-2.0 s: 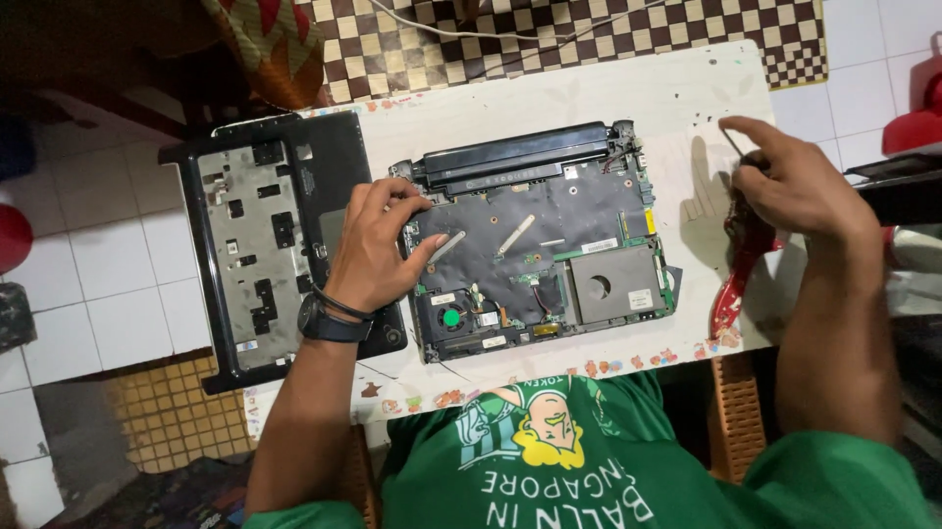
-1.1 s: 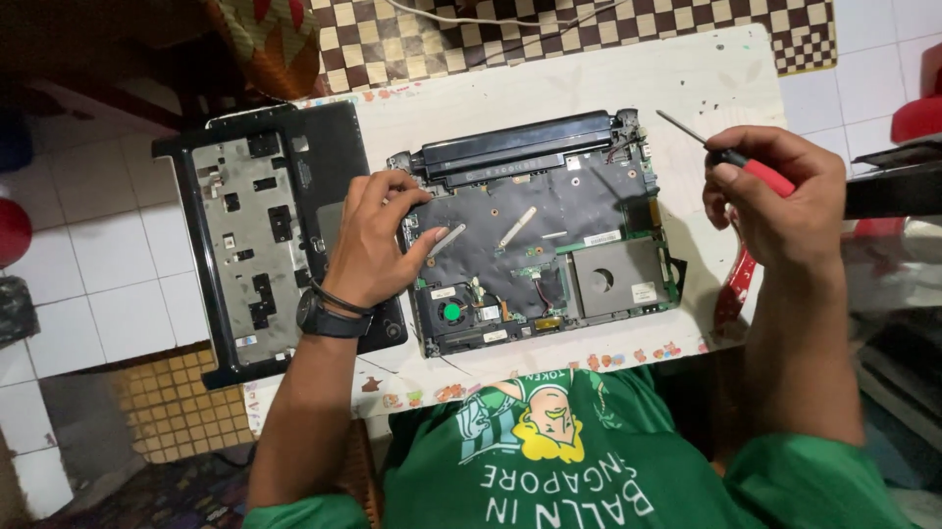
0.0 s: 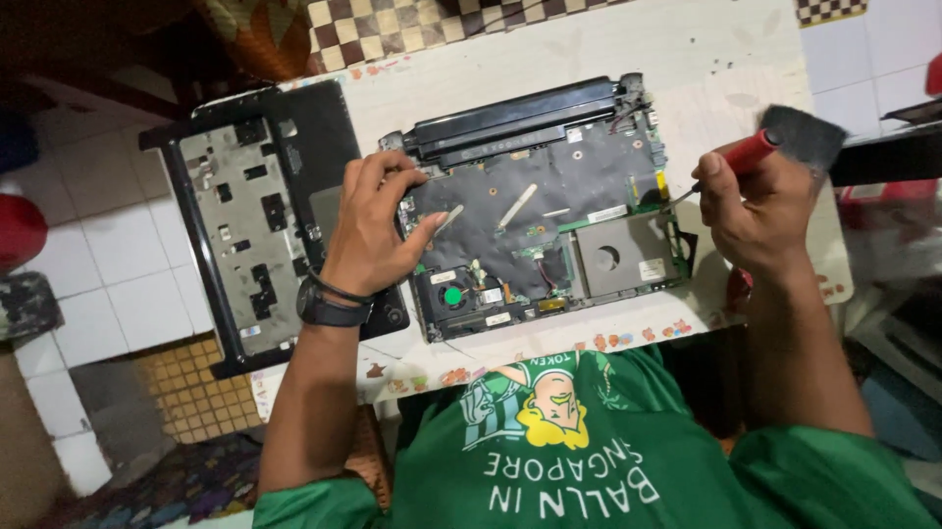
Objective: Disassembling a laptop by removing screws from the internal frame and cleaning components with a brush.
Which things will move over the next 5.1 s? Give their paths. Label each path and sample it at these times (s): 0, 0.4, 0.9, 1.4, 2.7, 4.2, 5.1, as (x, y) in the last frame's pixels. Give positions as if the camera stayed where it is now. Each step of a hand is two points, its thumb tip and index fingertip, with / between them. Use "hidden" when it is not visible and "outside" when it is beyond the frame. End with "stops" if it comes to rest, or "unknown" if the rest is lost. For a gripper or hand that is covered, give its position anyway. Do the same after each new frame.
red-handled screwdriver: (712, 176) (608, 247) (599, 243) (586, 246) (608, 285) (613, 281) (615, 280)
left hand: (444, 215)/(422, 183) (455, 235)/(423, 186) (445, 226)/(420, 184) stops
right hand: (711, 157)/(701, 173) (598, 244)/(592, 236) (594, 246)/(591, 231) (585, 249)/(586, 235) (598, 283)/(605, 278) (602, 277)/(608, 271) (605, 275)/(610, 273)

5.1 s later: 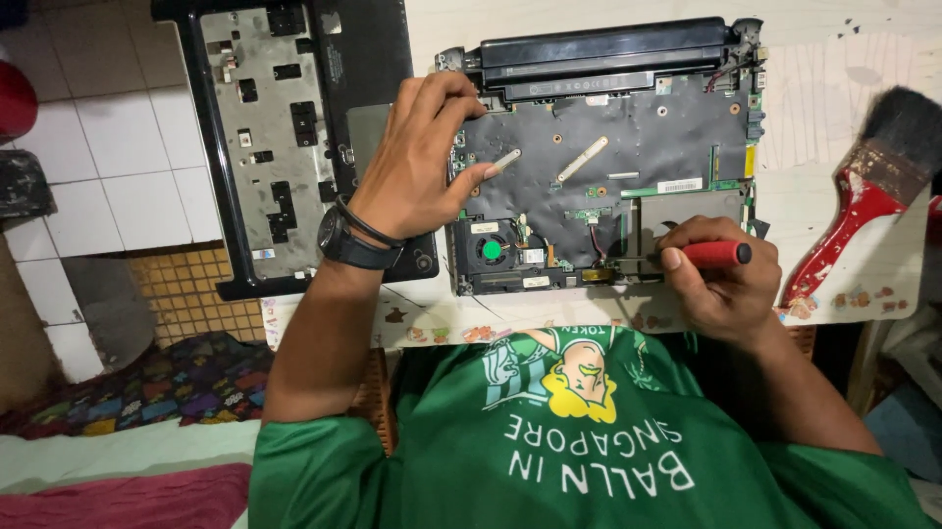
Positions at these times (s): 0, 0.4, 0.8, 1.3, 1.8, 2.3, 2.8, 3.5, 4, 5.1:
red-handled screwdriver: (677, 256) (681, 251) (686, 247) (686, 257) (672, 282) (667, 297) (664, 295) (659, 301) (662, 295) (642, 272)
left hand: (498, 167)/(481, 116) (500, 166)/(479, 117) (502, 162)/(481, 116) (505, 163)/(481, 117) (503, 163)/(482, 115) (460, 117)/(461, 64) (459, 131)/(447, 62) (634, 305)/(638, 272) (467, 211)/(468, 185) (453, 284)/(441, 270)
right hand: (667, 249)/(671, 246) (676, 246)/(672, 245) (686, 237)/(682, 241) (677, 249)/(679, 252) (658, 290)/(667, 285) (653, 304)/(655, 293) (647, 307)/(658, 296) (656, 317)/(656, 289) (654, 309)/(654, 289) (635, 281)/(638, 258)

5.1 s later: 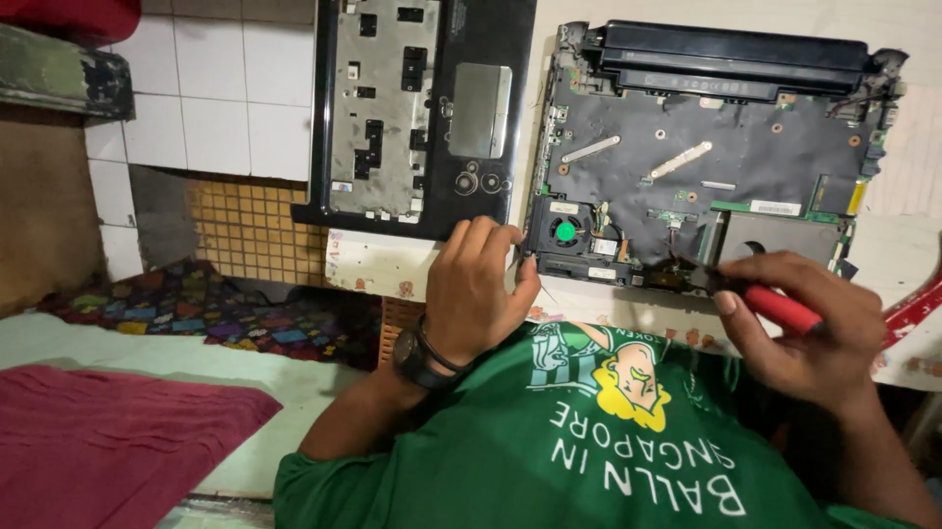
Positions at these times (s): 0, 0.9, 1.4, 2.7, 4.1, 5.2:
red-handled screwdriver: (729, 285) (630, 74) (611, 76) (618, 95) (600, 92) (633, 120)
right hand: (718, 293)/(727, 271) (624, 79)/(616, 67) (617, 82)/(599, 62) (607, 113)/(601, 95) (617, 97)/(585, 80) (658, 147)/(624, 113)

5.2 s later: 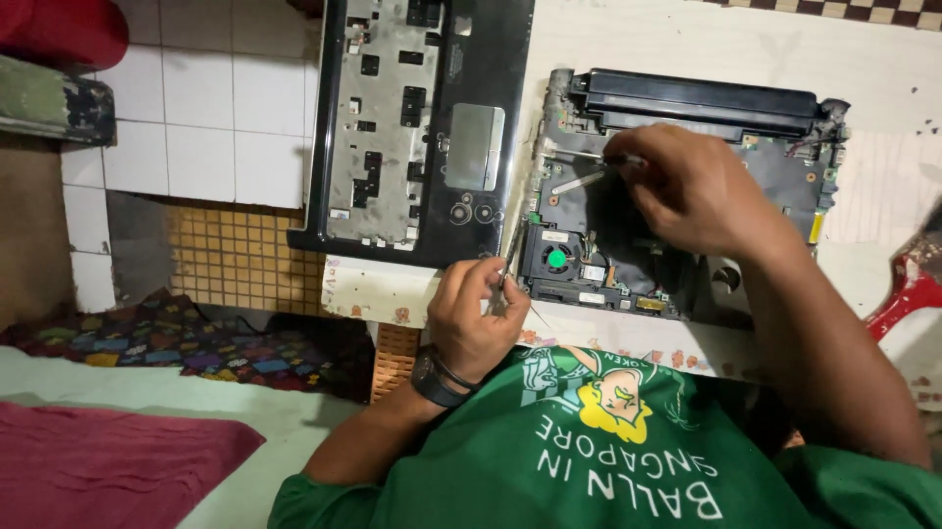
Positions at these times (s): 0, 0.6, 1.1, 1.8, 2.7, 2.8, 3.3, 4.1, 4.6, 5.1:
red-handled screwdriver: (615, 159) (692, 229) (718, 236) (737, 228) (890, 255) (910, 256) stops
long black plastic trim strip: (525, 179) (545, 160) (585, 149) (574, 157) (579, 173) (577, 173) (576, 178) (589, 183) stops
red-handled paintbrush: (916, 287) (916, 287) (916, 287) (916, 287) (916, 287) (916, 287) (916, 287) (920, 284) (941, 286) outside
left hand: (504, 278)/(501, 265) (496, 274)/(496, 257) (518, 285)/(525, 269) (538, 292)/(553, 270) (553, 307)/(557, 283) (549, 306)/(555, 285) (550, 307)/(554, 283) (560, 312)/(565, 291) stops
right hand: (639, 184)/(607, 153) (699, 242)/(690, 216) (704, 248)/(701, 220) (711, 241)/(722, 225) (845, 265)/(864, 257) (876, 268)/(896, 260) (894, 276)/(912, 276) (903, 286)/(936, 293) (922, 302)/outside outside

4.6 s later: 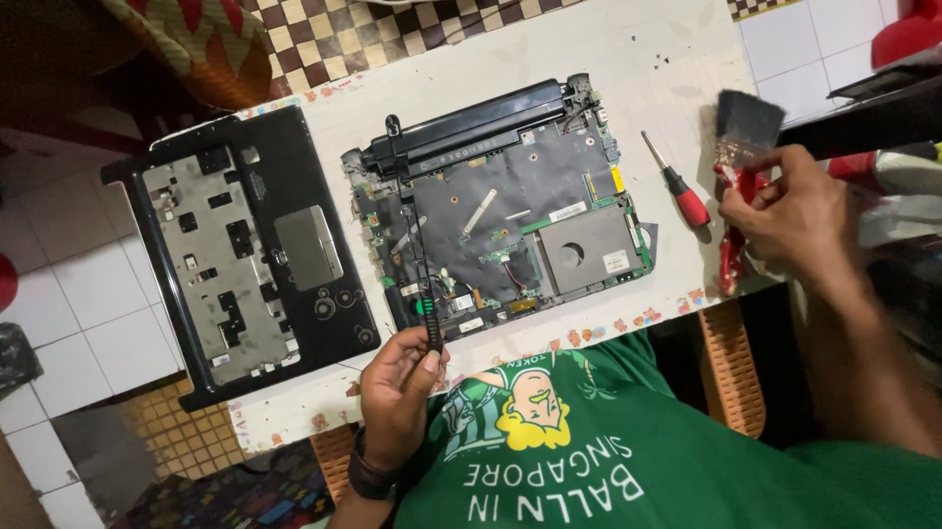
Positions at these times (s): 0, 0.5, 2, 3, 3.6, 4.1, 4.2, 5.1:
long black plastic trim strip: (415, 235) (420, 231) (543, 253) (525, 213) (526, 228) (539, 235) (537, 225) (513, 215)
red-handled paintbrush: (739, 179) (764, 183) (639, 253) (610, 369) (652, 237) (715, 182) (639, 278) (612, 363)
left hand: (433, 360)/(436, 334) (436, 357)/(435, 331) (488, 363)/(504, 322) (480, 360)/(500, 317) (479, 352)/(494, 309) (478, 356)/(494, 310) (478, 354)/(493, 309) (468, 352)/(486, 308)
right hand: (731, 199)/(753, 171) (756, 201)/(744, 164) (607, 249)/(620, 235) (656, 373)/(588, 353) (649, 270)/(627, 247) (692, 207)/(682, 180) (639, 295)/(617, 260) (612, 375)/(568, 347)

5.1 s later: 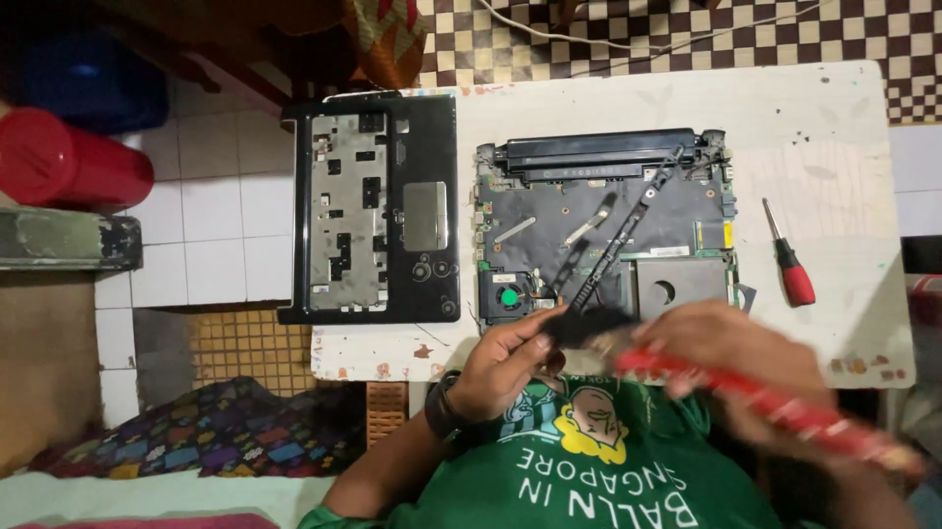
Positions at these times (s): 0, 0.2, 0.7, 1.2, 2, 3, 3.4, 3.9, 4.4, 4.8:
long black plastic trim strip: (624, 235) (616, 231) (613, 227) (628, 241) (620, 234) (631, 252) (629, 241) (612, 233) (616, 230) (599, 228)
red-handled paintbrush: (706, 381) (710, 369) (692, 363) (749, 290) (732, 324) (788, 269) (755, 294) (720, 333) (819, 256) (763, 273)
right hand: (704, 390)/(659, 359) (721, 362)/(677, 360) (680, 364)/(647, 344) (730, 319)/(720, 296) (707, 327)/(683, 315) (772, 290)/(751, 273) (759, 309)/(719, 302) (716, 353)/(679, 323) (818, 274)/(840, 240) (764, 304)/(773, 261)

